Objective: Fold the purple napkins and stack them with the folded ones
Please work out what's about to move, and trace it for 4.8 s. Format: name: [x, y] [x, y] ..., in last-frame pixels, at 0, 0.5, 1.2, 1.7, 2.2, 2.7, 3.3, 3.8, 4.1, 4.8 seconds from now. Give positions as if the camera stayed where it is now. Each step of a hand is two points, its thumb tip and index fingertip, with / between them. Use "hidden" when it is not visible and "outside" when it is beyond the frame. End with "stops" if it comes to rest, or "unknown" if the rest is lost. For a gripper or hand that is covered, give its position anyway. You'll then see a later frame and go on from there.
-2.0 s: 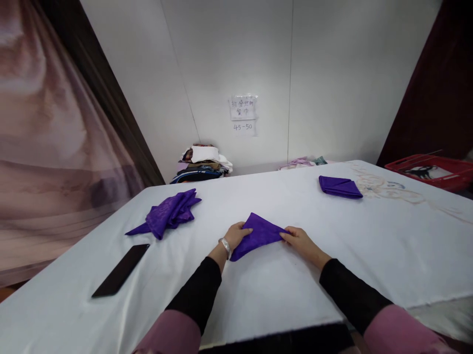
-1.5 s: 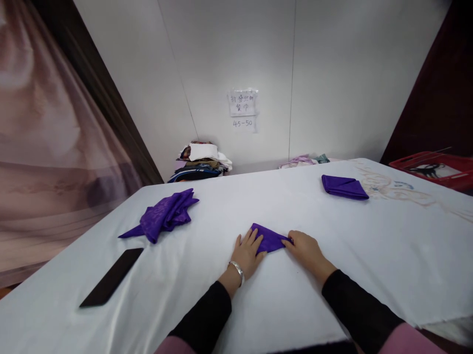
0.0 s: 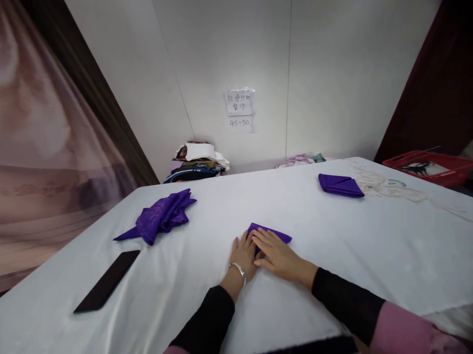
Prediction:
purple napkin: [266, 234] [252, 242] [254, 245] [252, 244] [260, 237] [258, 233] [260, 237] [266, 239] [274, 241] [275, 218]
left hand: [262, 250]/[260, 236] [246, 260]/[241, 244] [232, 265]/[234, 268] [231, 265]/[232, 270] [268, 258]/[265, 237] [264, 257]/[263, 239] [249, 239]/[246, 227] [252, 242]/[249, 227] unknown
right hand: [258, 262]/[251, 236] [264, 253]/[261, 230] [265, 253]/[262, 231] [266, 253]/[262, 232] [264, 254]/[261, 229] [263, 239]/[261, 232] [269, 245]/[268, 235] [267, 249]/[266, 223] [268, 246]/[261, 228] [279, 219]/[276, 214]

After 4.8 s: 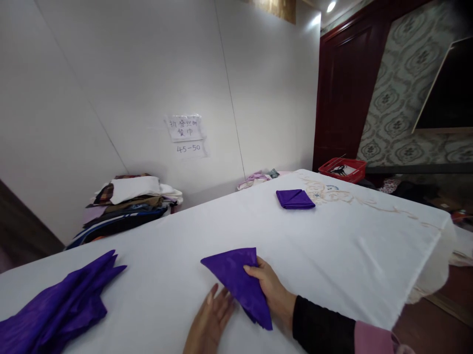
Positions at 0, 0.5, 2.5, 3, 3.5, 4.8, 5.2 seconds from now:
purple napkin: [238, 278] [229, 300] [297, 209] [288, 216] stops
left hand: [210, 294]/[219, 281] [219, 295]/[226, 287] unknown
right hand: [245, 270]/[242, 260] [241, 283]/[234, 267] [295, 226]/[293, 216] [289, 234]/[288, 225] [247, 316]/[238, 287] [227, 326]/[220, 314] [231, 324]/[223, 313]

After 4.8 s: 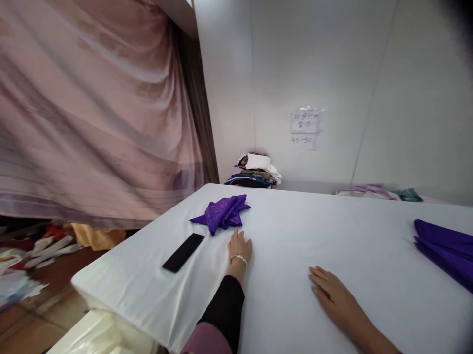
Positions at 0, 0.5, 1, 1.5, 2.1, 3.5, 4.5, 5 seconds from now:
purple napkin: [222, 210] [222, 210] [223, 212] [227, 213] [268, 245] [265, 241] [277, 248] [278, 252]
left hand: [248, 240]/[243, 232] [226, 232]/[214, 223] [222, 231]/[216, 224] [244, 230]/[248, 223] [305, 274]/[314, 269] [298, 264]/[308, 256] [273, 249]/[277, 243] [262, 238]/[256, 231]
right hand: [314, 288]/[307, 276] [315, 291]/[308, 278] [315, 291]/[308, 279] [314, 290]/[308, 280] [323, 277]/[316, 265] [317, 267]/[308, 262] [330, 261]/[320, 260] [325, 273]/[313, 264]

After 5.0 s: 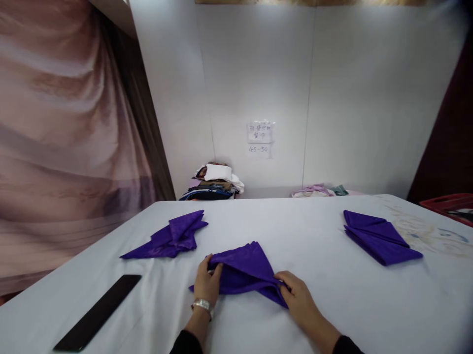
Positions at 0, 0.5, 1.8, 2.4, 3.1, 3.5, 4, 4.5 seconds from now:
purple napkin: [244, 269] [251, 272] [259, 278] [263, 261] [263, 277] [263, 287] [263, 290] [272, 286]
left hand: [219, 262]/[213, 254] [214, 263]/[209, 253] [234, 279]/[235, 282] [201, 271]/[198, 278] [232, 293]/[239, 277] outside outside outside/[250, 334]
right hand: [282, 286]/[271, 279] [287, 273]/[280, 270] [289, 273]/[296, 250] [311, 241]/[309, 243] [295, 277]/[289, 266] [264, 310]/[266, 269] [286, 268]/[287, 282] [339, 273]/[338, 279]

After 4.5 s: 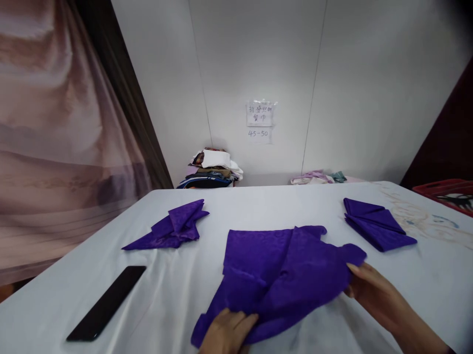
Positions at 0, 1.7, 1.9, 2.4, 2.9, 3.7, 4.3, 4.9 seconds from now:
purple napkin: [277, 275] [271, 256] [268, 256] stops
left hand: [244, 337]/[257, 319] [201, 256]/[208, 248] [238, 249]/[237, 240] [246, 252]/[238, 240] [246, 253]/[238, 240] unknown

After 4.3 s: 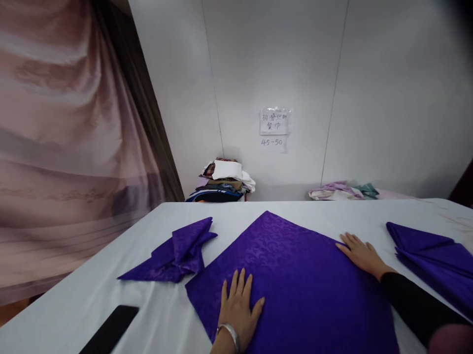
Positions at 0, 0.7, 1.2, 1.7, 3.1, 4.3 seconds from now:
purple napkin: [288, 285] [288, 285] [288, 285] [288, 285] [297, 340] [281, 299]
left hand: [262, 298]/[252, 275] [262, 297]/[251, 273] [236, 317]/[229, 292] [244, 348]/[241, 322] outside [204, 317]/[206, 303]
right hand: [338, 247]/[340, 236] [382, 306]/[374, 281] outside outside outside [281, 231]/[283, 235]

